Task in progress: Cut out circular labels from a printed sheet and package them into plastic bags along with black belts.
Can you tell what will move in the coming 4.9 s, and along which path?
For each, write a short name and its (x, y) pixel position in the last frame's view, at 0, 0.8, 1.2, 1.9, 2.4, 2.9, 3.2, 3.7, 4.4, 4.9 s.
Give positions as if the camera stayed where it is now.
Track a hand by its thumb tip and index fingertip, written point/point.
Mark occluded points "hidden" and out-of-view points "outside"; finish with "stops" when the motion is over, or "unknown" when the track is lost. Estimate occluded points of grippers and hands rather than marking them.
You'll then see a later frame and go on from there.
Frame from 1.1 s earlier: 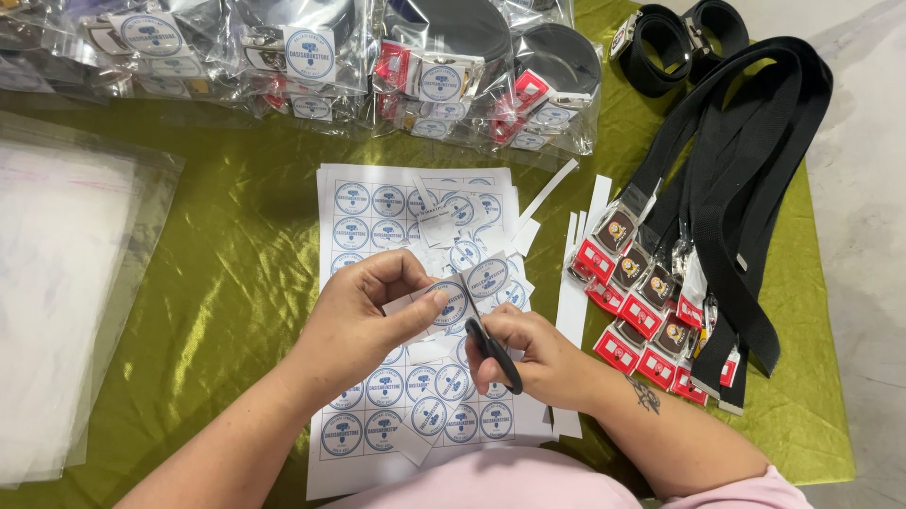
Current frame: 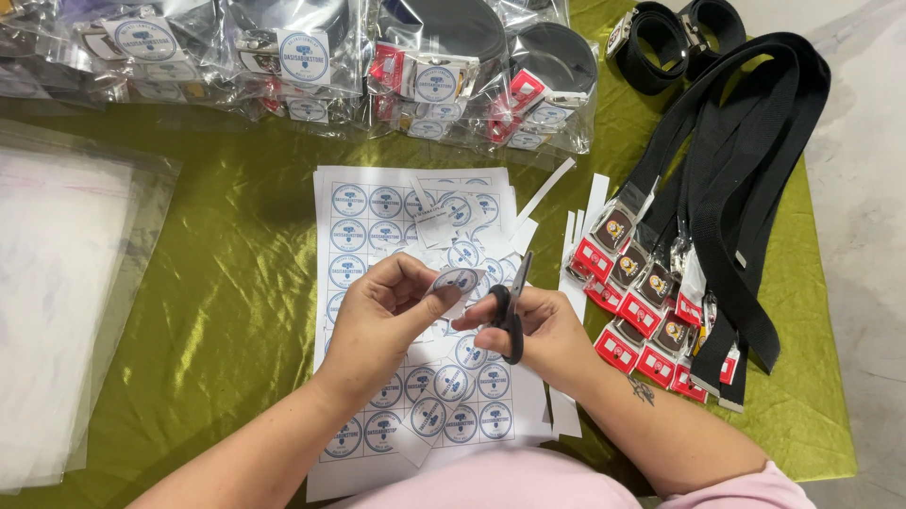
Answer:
black-handled scissors: (510, 311) (541, 280) (483, 336) (482, 343) (479, 335) (479, 330) (477, 332) (478, 331) (546, 271) (583, 256)
paper label with round blue logo and blank tab: (456, 286) (446, 288) (422, 271) (437, 292) (435, 290) (434, 291) (434, 296) hidden hidden hidden
paper strip of round blue labels: (440, 399) (440, 399) (440, 399) (440, 399) (440, 399) (440, 399) (440, 399) (440, 399) (440, 399) (461, 360)
left hand: (458, 289)/(448, 290) (459, 289)/(460, 276) (429, 262)/(419, 268) (453, 283)/(438, 291) (449, 281)/(434, 289) (449, 282)/(435, 288) (438, 277)/(433, 282) (454, 288)/(450, 290) (397, 282)/(400, 258) (452, 408)/(440, 343)
right hand: (462, 345)/(468, 317) (499, 291)/(501, 284) (480, 377)/(450, 359) (470, 385)/(458, 363) (463, 373)/(472, 368) (456, 363)/(473, 367) (453, 366)/(471, 366) (452, 367)/(468, 366) (522, 281)/(515, 304) (569, 260)/(546, 284)

